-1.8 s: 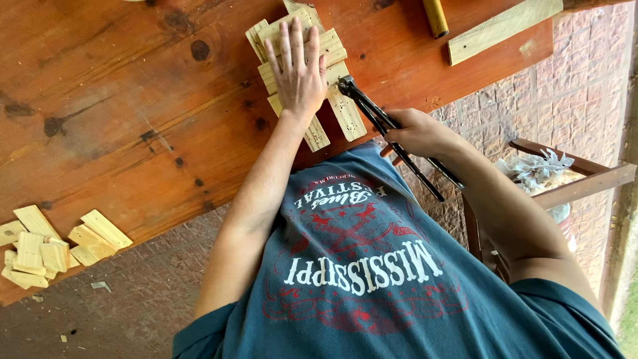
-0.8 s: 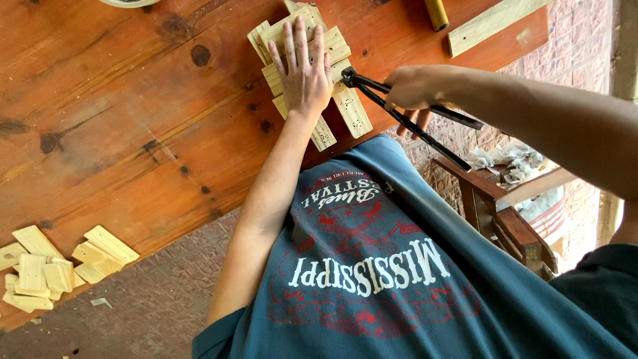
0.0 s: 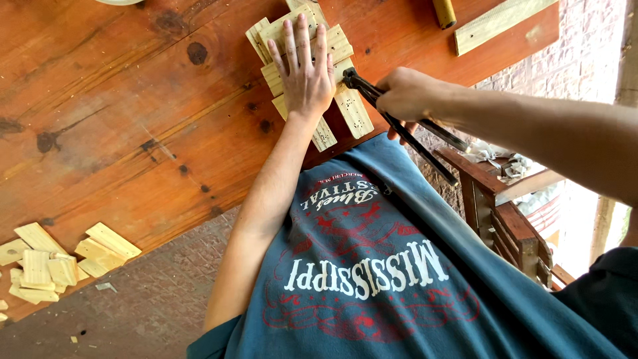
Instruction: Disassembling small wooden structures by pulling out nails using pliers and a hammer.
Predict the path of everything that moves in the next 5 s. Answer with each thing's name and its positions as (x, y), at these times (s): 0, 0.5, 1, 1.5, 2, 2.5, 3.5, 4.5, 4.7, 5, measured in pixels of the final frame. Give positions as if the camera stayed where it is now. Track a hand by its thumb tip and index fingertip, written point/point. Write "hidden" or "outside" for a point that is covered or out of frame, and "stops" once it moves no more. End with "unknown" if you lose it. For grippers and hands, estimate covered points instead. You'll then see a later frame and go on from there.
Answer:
black long-handled pincer pliers: (397, 113) (404, 103) (398, 114) (393, 114) (402, 117) (405, 112) (399, 133) (399, 98) (403, 61) (393, 20)
small metal nail: hidden hidden hidden hidden hidden hidden (356, 89) (316, 99) stops
left hand: (328, 53)/(322, 23) (328, 50)/(321, 20) (328, 52)/(322, 22) (330, 52)/(322, 22) (328, 51)/(322, 22) (329, 52)/(322, 22) (357, 90)/(364, 79) (317, 107)/(316, 105) (316, 114)/(318, 111) (316, 109)/(317, 106)
right hand: (382, 104)/(377, 116) (397, 102)/(381, 96) (381, 104)/(372, 103) (380, 101)/(369, 110) (386, 111)/(379, 106) (400, 108)/(397, 119) (405, 139)/(389, 119) (400, 103)/(393, 85) (400, 73)/(399, 47) (390, 42)/(394, 17)

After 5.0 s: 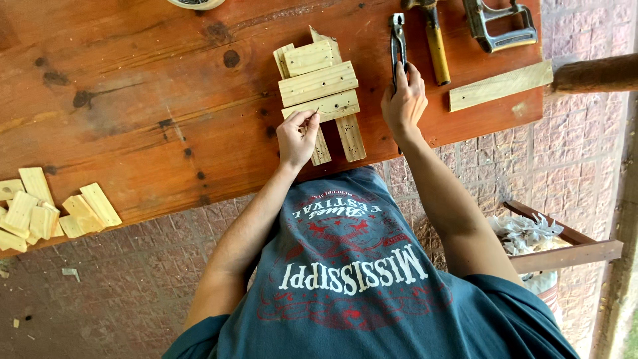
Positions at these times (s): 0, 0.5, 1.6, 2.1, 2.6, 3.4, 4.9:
black long-handled pincer pliers: (400, 68) (392, 60) (391, 61) (391, 61) (391, 61) (391, 73) (354, 158)
small metal nail: (317, 111) (298, 99) (251, 38) outside hidden hidden hidden
left hand: (317, 115)/(319, 115) (299, 106)/(301, 104) (245, 49)/(240, 39) (245, 49)/(241, 45) (252, 50)/(246, 50) (321, 60)/(319, 58) (303, 130)/(292, 107)
right hand: (394, 83)/(399, 63) (381, 79)/(383, 58) (255, 39)/(252, 32) outside (244, 23)/(239, 17) (379, 100)/(402, 79) (338, 156)/(338, 148)

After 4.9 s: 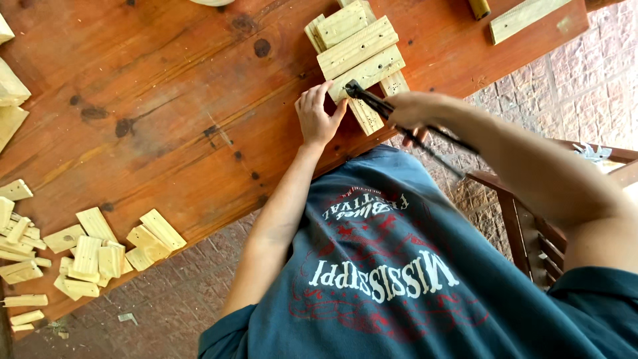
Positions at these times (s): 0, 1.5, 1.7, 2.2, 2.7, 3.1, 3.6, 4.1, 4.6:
black long-handled pincer pliers: (404, 120) (400, 116) (390, 121) (397, 114) (413, 104) (423, 115) (420, 57) (413, 14) (418, 1)
small metal nail: hidden hidden hidden hidden (349, 71) (363, 67) (368, 46) (366, 49) (349, 60)
left hand: (350, 101)/(333, 81) (349, 93)/(338, 77) (349, 95)/(339, 76) (345, 98)/(338, 81) (347, 94)/(338, 80) (372, 69)/(376, 54) (373, 46)/(369, 39) (364, 48)/(361, 48) (348, 65)/(348, 61)
right hand: (390, 119)/(385, 114) (395, 110)/(380, 111) (379, 110)/(378, 114) (385, 109)/(381, 112) (403, 99)/(400, 101) (418, 109)/(411, 111) (431, 55)/(426, 32) (414, 23)/outside (407, 27)/(407, 12)

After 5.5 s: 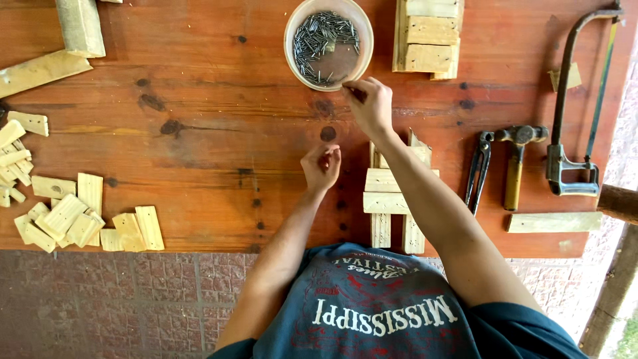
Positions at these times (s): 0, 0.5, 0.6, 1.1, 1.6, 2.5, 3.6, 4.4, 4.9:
pale wooden slat with nail holes: (391, 203) (391, 203) (391, 203) (391, 203) (376, 210) (177, 223) (145, 229) (152, 225) (152, 225)
left hand: (339, 147)/(340, 146) (341, 155)/(342, 154) (338, 154)/(338, 159) (349, 195)/(349, 192) (333, 216)/(332, 210) (163, 261)/(174, 251) (136, 268)/(147, 259) (213, 241)/(212, 237) (390, 216)/(387, 212)
right hand: (344, 92)/(343, 89) (349, 97)/(348, 88) (371, 114)/(368, 106) (447, 203)/(444, 200) (424, 199)/(416, 199) (160, 208)/(171, 203) (114, 217)/(126, 211) (300, 207)/(298, 201) (431, 208)/(428, 202)

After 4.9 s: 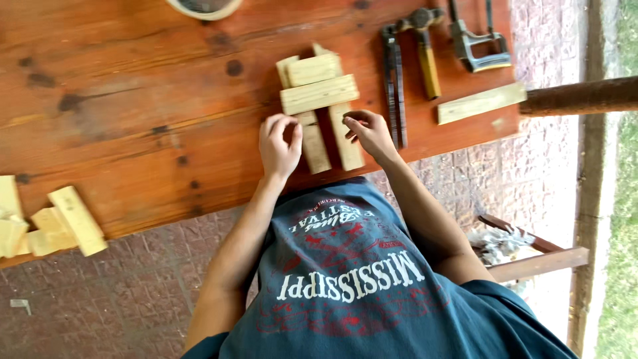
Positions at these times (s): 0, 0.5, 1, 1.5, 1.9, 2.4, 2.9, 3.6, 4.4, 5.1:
black long-handled pincer pliers: (395, 85) (388, 80) (401, 112) (398, 145) (397, 153) (397, 153) (392, 133) (386, 139) (394, 170) (394, 137)
small metal nail: hidden hidden hidden hidden hidden hidden hidden hidden (359, 123) (314, 113)
left hand: (299, 128)/(296, 125) (327, 62)/(320, 54) (325, 69)/(320, 64) (332, 82)/(323, 70) (342, 84)/(336, 66) (343, 84)/(335, 66) (341, 83)/(337, 65) (342, 81)/(338, 64) (363, 120)/(365, 115) (316, 119)/(317, 117)
right hand: (347, 119)/(346, 117) (380, 99)/(399, 80) (392, 112)/(399, 115) (392, 138)/(383, 125) (391, 155)/(379, 140) (382, 146)/(380, 147) (376, 118)/(377, 134) (386, 141)/(373, 126) (385, 170)/(382, 171) (384, 133)/(382, 136)

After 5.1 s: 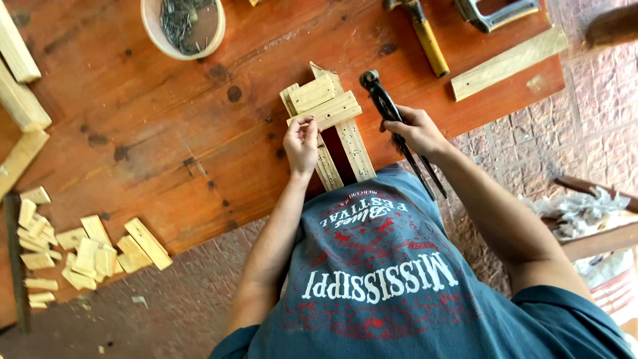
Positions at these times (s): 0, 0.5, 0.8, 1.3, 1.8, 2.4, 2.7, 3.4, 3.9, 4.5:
black long-handled pincer pliers: (399, 128) (384, 117) (369, 115) (349, 145) (359, 139) (352, 152) (356, 161) (331, 148) (342, 149) (366, 146)
small metal nail: (311, 119) (277, 120) (214, 85) (188, 47) hidden hidden hidden hidden hidden hidden
left hand: (314, 125)/(315, 122) (280, 123)/(280, 124) (217, 88)/(219, 89) (191, 53)/(192, 54) (244, 101)/(242, 99) (301, 140)/(284, 120) (304, 141)/(288, 119) (299, 137)/(286, 115) (298, 135)/(285, 113) (297, 131)/(282, 105)
right hand: (386, 126)/(386, 128) (373, 112)/(369, 111) (357, 109)/(354, 104) (341, 137)/(343, 140) (348, 135)/(348, 129) (345, 154)/(334, 139) (342, 155)/(336, 148) (309, 138)/(316, 147) (330, 140)/(332, 146) (343, 142)/(343, 141)

